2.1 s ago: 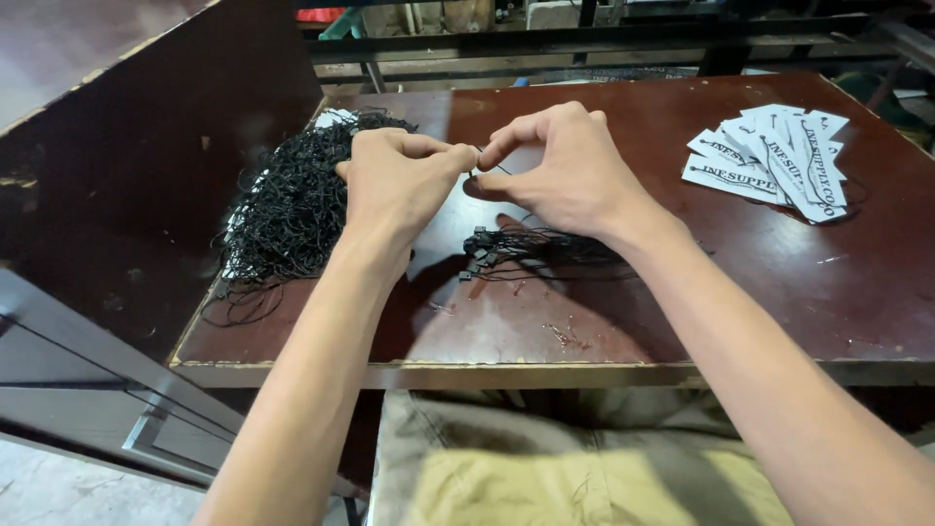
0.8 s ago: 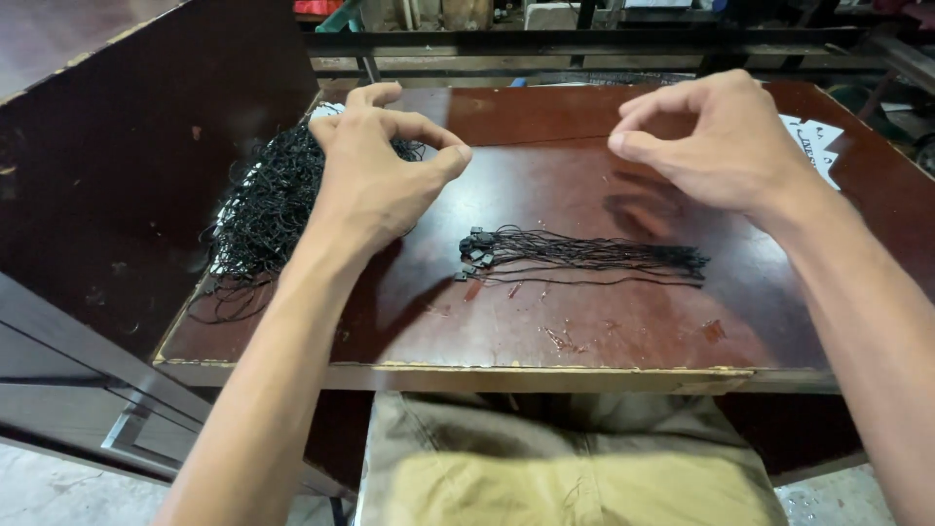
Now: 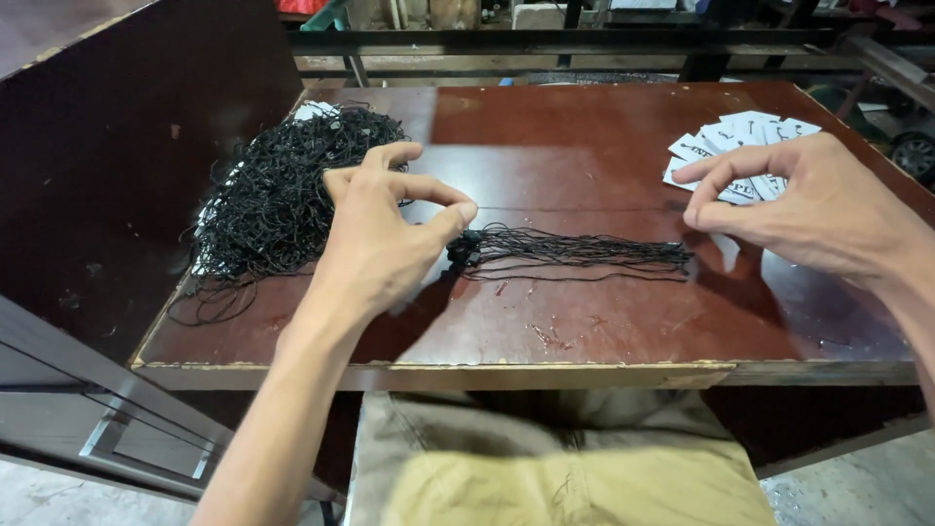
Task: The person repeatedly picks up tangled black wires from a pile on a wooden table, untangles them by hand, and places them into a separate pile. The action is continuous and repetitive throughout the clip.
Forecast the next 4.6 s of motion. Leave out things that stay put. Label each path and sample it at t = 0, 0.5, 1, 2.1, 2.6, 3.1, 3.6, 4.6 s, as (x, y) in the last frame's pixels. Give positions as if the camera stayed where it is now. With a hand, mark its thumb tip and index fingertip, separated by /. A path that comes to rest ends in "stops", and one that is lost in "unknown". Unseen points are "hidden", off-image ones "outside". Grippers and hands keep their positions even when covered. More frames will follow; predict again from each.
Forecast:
thin black wire with plastic clip: (581, 212) (582, 233) (581, 238) (583, 241) hidden hidden hidden hidden
thin black wire with plastic clip: hidden hidden hidden hidden hidden hidden (388, 181) (451, 152)
left hand: (471, 211)/(469, 215) (473, 232)/(478, 231) (469, 234)/(477, 229) (475, 232)/(477, 232) (424, 219)/(414, 224) (325, 225)/(339, 203) (332, 211)/(335, 197) (353, 208)/(337, 189)
right hand: (691, 217)/(698, 232) (697, 245)/(705, 261) (698, 251)/(711, 269) (698, 254)/(689, 262) (635, 222)/(631, 226) (419, 209)/(418, 196) (393, 178)/(393, 179) (524, 127)/(509, 137)

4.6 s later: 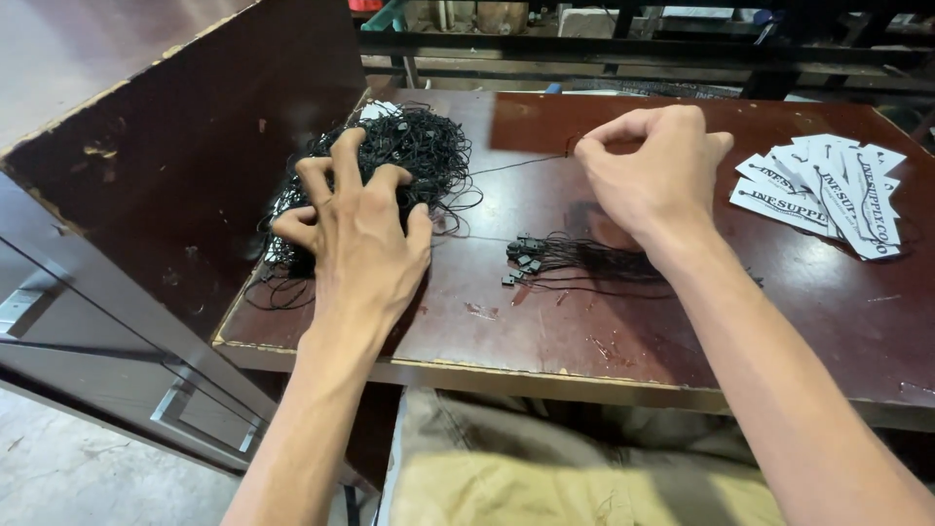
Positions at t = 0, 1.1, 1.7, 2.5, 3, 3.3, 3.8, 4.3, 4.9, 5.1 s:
thin black wire with plastic clip: (519, 164) (581, 214) (589, 216) (524, 224) (531, 223) (525, 222) (534, 218) (511, 189) (530, 185) (537, 183)
left hand: (420, 212)/(405, 193) (412, 212)/(402, 226) (474, 212)/(470, 204) (466, 194)/(452, 187) (495, 196)/(482, 193) (494, 187)/(463, 195) (503, 198)/(484, 203) (480, 194)/(457, 204) (439, 168)/(423, 180) (438, 169)/(422, 184)
right hand: (596, 145)/(578, 152) (650, 178)/(629, 183) (655, 180)/(635, 185) (519, 209)/(521, 214) (504, 183)/(497, 217) (480, 193)/(497, 217) (499, 198)/(497, 207) (541, 198)/(533, 217) (601, 214)/(612, 238) (619, 207)/(616, 217)

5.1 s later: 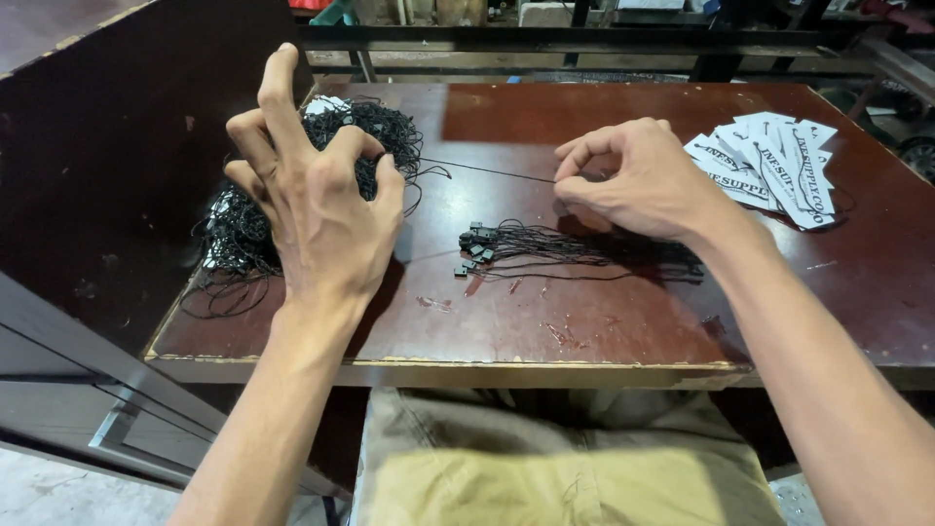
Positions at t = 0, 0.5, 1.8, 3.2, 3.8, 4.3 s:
thin black wire with plastic clip: (482, 169) (529, 175) (542, 213) (555, 197) (576, 222) (587, 238)
left hand: (380, 160)/(364, 176) (412, 173)/(386, 183) (545, 179)/(560, 179) (452, 195)/(451, 187) (459, 232)/(469, 232) (468, 245)/(484, 243)
right hand: (566, 190)/(563, 201) (604, 184)/(599, 193) (571, 179)/(568, 182) (658, 194)/(659, 192) (676, 215)/(673, 222) (692, 233)/(695, 243)

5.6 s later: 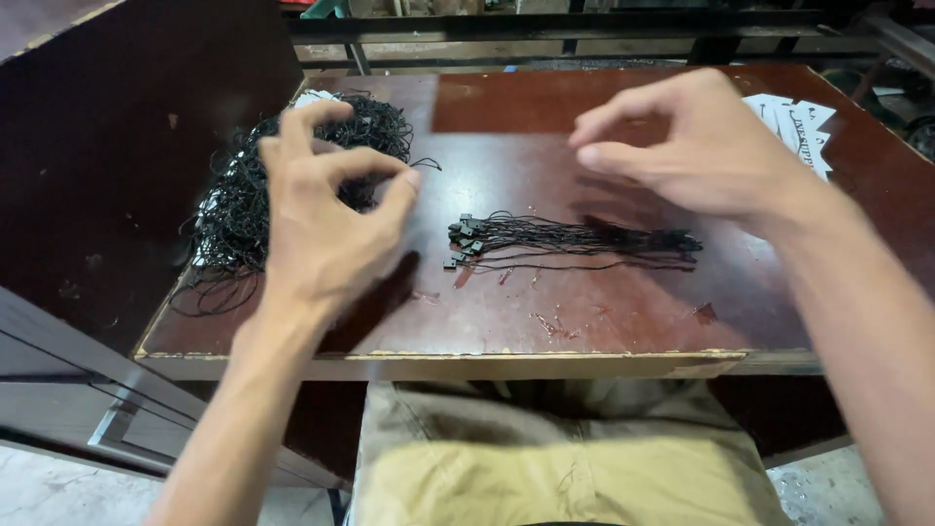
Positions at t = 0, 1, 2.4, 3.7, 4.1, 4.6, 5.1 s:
thin black wire with plastic clip: hidden (394, 204) (472, 132) (562, 160) (560, 155) (532, 159) (535, 158)
left hand: (413, 177)/(411, 182) (344, 171)/(336, 182) (374, 195)/(361, 191) (291, 160)/(291, 169) (353, 172)/(355, 155) (373, 163)/(364, 142) (388, 153)/(374, 141)
right hand: (582, 159)/(572, 151) (399, 203)/(415, 212) (582, 75)/(570, 91) (616, 129)/(603, 143) (613, 129)/(602, 136) (546, 172)/(546, 179) (547, 173)/(547, 189)

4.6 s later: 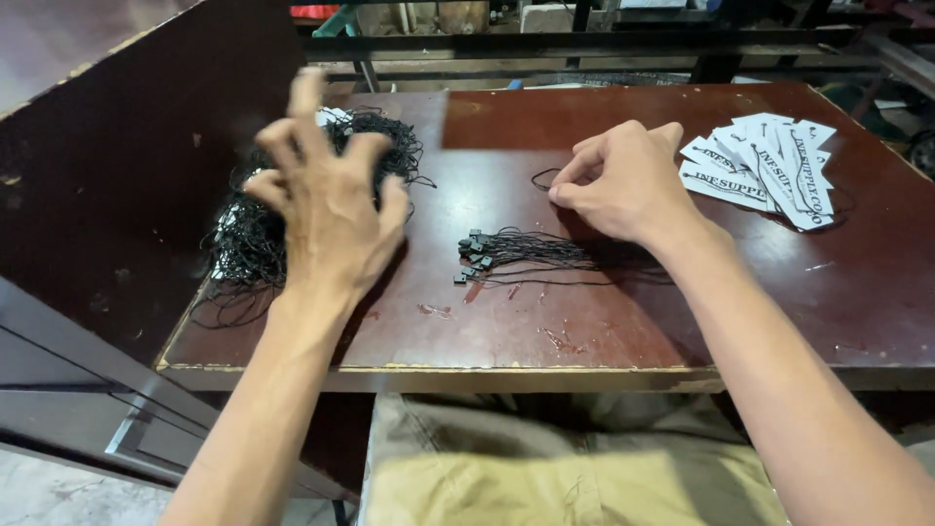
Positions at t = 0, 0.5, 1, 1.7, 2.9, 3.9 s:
thin black wire with plastic clip: (541, 175) (544, 175) (517, 180) (504, 180) (488, 212) (523, 206)
left hand: (388, 178)/(380, 158) (404, 169)/(390, 157) (507, 179)/(492, 156) (476, 165)/(477, 165) (466, 183)/(471, 194) (505, 180)/(500, 188)
right hand: (555, 189)/(554, 195) (556, 189)/(555, 205) (519, 141)/(505, 157) (516, 150)/(508, 127) (479, 186)/(468, 187) (500, 184)/(485, 141)

